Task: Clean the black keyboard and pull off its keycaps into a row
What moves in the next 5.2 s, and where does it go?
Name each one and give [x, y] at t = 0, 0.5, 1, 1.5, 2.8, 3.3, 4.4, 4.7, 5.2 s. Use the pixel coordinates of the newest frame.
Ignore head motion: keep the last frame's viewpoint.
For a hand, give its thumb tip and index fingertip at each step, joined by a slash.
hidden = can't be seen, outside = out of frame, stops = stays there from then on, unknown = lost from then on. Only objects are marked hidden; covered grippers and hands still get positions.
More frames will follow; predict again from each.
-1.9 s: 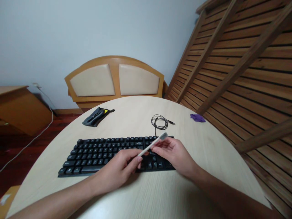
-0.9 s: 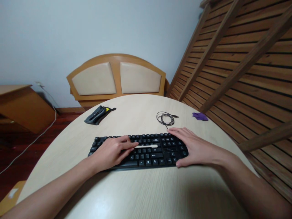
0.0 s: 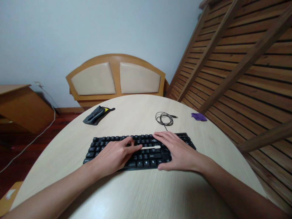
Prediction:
black wired keyboard: [141, 151] [147, 150] [156, 150] [156, 150] [168, 146] [170, 144] stops
white toothbrush: [143, 148] [135, 147] [134, 144] [132, 147] [114, 143] [105, 142] [112, 142] [109, 141] [109, 141]
left hand: [132, 151]/[143, 146] [125, 149]/[133, 147] [122, 147]/[133, 144] [121, 149]/[132, 148] [108, 143]/[106, 147] [97, 143]/[98, 145] [106, 142]/[106, 145] [104, 142]/[103, 145] [104, 142]/[103, 145]
right hand: [160, 168]/[152, 135] [166, 166]/[156, 135] [164, 169]/[157, 133] [162, 168]/[155, 134] [164, 160]/[157, 132] [166, 157]/[159, 131] stops

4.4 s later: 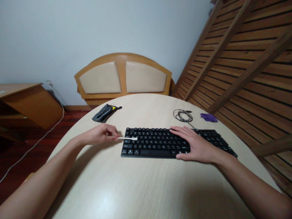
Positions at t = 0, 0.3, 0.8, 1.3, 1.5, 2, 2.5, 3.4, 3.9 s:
white toothbrush: [122, 138] [120, 137] [120, 138] [119, 136] [120, 135] [119, 135] [118, 136] [128, 133] [135, 134]
left hand: [118, 139]/[117, 141] [115, 138]/[114, 141] [115, 138]/[114, 141] [116, 135]/[115, 139] [116, 135]/[115, 138] [115, 134]/[114, 138] [115, 135]/[113, 138] [123, 134]/[127, 135] [125, 136]/[135, 133]

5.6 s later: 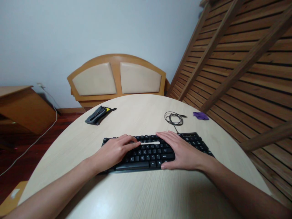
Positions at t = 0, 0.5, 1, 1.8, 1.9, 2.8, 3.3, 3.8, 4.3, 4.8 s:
black wired keyboard: [158, 151] [155, 152] [152, 151] [152, 151] [152, 151] [149, 151] [149, 151] [155, 148] [159, 146] [160, 145]
white toothbrush: [143, 144] [144, 143] [147, 143] [151, 148] [152, 148] [156, 149] [150, 148] [140, 145] [129, 143] [123, 142]
left hand: [126, 147]/[142, 145] [126, 147]/[143, 143] [130, 147]/[145, 143] [133, 151]/[148, 147] [134, 152]/[148, 148] [144, 153]/[150, 150] [137, 151]/[144, 149] [126, 148]/[132, 148] [118, 144]/[122, 145] [115, 142]/[114, 144]
right hand: [163, 170]/[155, 135] [171, 171]/[160, 132] [168, 170]/[160, 130] [168, 170]/[160, 130] [168, 170]/[159, 130] [165, 170]/[157, 129] [168, 170]/[158, 134] [170, 163]/[161, 133] [173, 160]/[164, 131] [173, 158]/[165, 131]

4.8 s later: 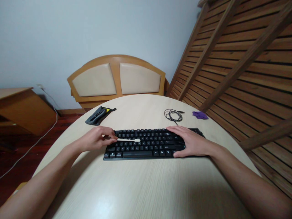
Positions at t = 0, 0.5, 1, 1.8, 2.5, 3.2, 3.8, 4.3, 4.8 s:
white toothbrush: [124, 140] [118, 139] [115, 140] [107, 140] [104, 141] [112, 140] [103, 142] [99, 143] [107, 142]
left hand: [116, 140]/[115, 143] [111, 139]/[107, 142] [108, 139]/[103, 143] [101, 141]/[99, 142] [97, 141]/[94, 143] [107, 141]/[104, 142] [98, 141]/[96, 144] [95, 142]/[91, 144] [100, 143]/[100, 144]

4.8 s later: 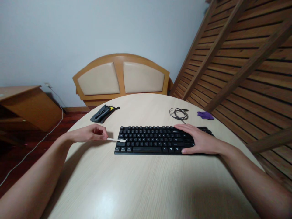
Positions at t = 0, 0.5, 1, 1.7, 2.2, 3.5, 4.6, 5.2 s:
black wired keyboard: [170, 140] [170, 140] [170, 140] [170, 140] [169, 140] [165, 141] [156, 142] [157, 143]
white toothbrush: [112, 139] [104, 140] [111, 140] [120, 140] [127, 140] [142, 142] [157, 145] [152, 144]
left hand: [106, 140]/[106, 141] [100, 138]/[98, 141] [107, 140]/[105, 142] [115, 139]/[113, 143] [122, 139]/[121, 143] [130, 142]/[140, 142] [141, 149]/[154, 144] [134, 148]/[149, 143]
right hand: [182, 152]/[173, 127] [182, 151]/[173, 126] [183, 152]/[174, 127] [182, 152]/[174, 127] [182, 152]/[174, 127] [176, 154]/[170, 128] [170, 159]/[163, 129] [171, 159]/[163, 130]

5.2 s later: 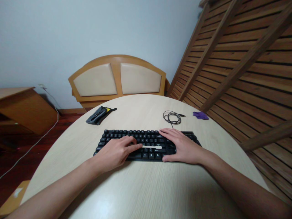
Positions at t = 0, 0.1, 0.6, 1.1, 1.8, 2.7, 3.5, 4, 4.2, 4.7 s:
black wired keyboard: [151, 145] [150, 145] [150, 145] [150, 145] [150, 145] [152, 144] [154, 143] [157, 142] [158, 142] [160, 141]
white toothbrush: [145, 147] [146, 146] [147, 147] [148, 148] [137, 145] [135, 145] [130, 143] [126, 142] [125, 141] [119, 140]
left hand: [128, 150]/[142, 146] [128, 151]/[143, 146] [129, 152]/[144, 146] [131, 152]/[145, 146] [124, 148]/[133, 146] [124, 145]/[132, 145] [119, 144]/[126, 144] [117, 143]/[122, 143] [117, 142]/[121, 142] [114, 139]/[115, 140]

